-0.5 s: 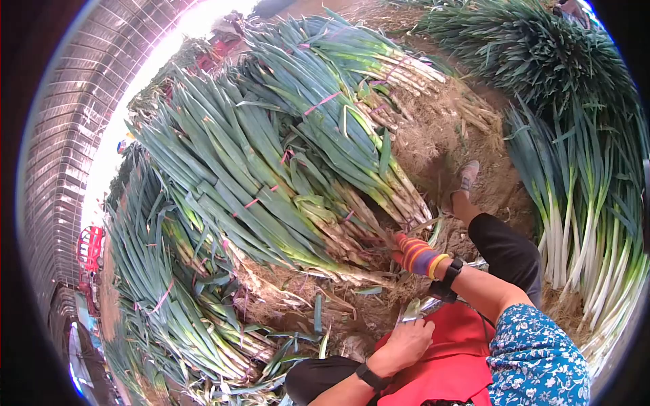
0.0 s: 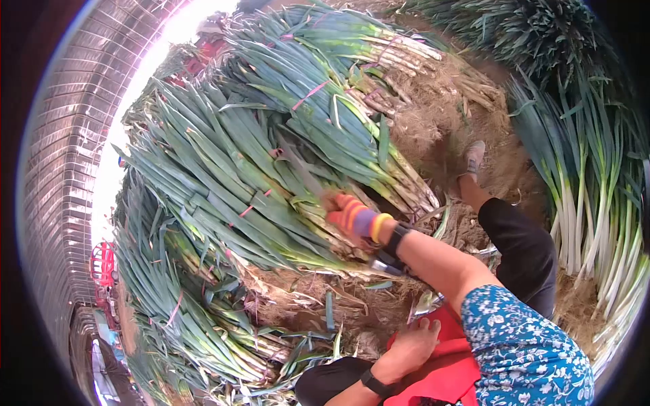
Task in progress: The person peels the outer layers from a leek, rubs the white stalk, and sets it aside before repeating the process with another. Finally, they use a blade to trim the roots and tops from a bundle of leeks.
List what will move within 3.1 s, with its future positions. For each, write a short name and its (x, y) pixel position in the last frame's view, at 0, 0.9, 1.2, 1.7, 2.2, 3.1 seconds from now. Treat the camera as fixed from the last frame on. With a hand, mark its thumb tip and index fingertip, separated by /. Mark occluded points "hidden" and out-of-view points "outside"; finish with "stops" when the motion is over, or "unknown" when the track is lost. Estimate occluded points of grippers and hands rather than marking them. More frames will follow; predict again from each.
long-bladed knife: (308, 177) (295, 153) (282, 132) (351, 144) (401, 173) (294, 299)
left hand: (437, 341)/(434, 326) (422, 339)/(425, 322) (418, 335)/(417, 325) (422, 347)/(427, 329) (428, 350)/(430, 339) (410, 389)/(409, 381)
right hand: (326, 224)/(325, 210) (315, 186)/(316, 174) (304, 161)/(301, 149) (375, 183)/(378, 169) (432, 242)/(436, 225) (371, 336)/(365, 320)

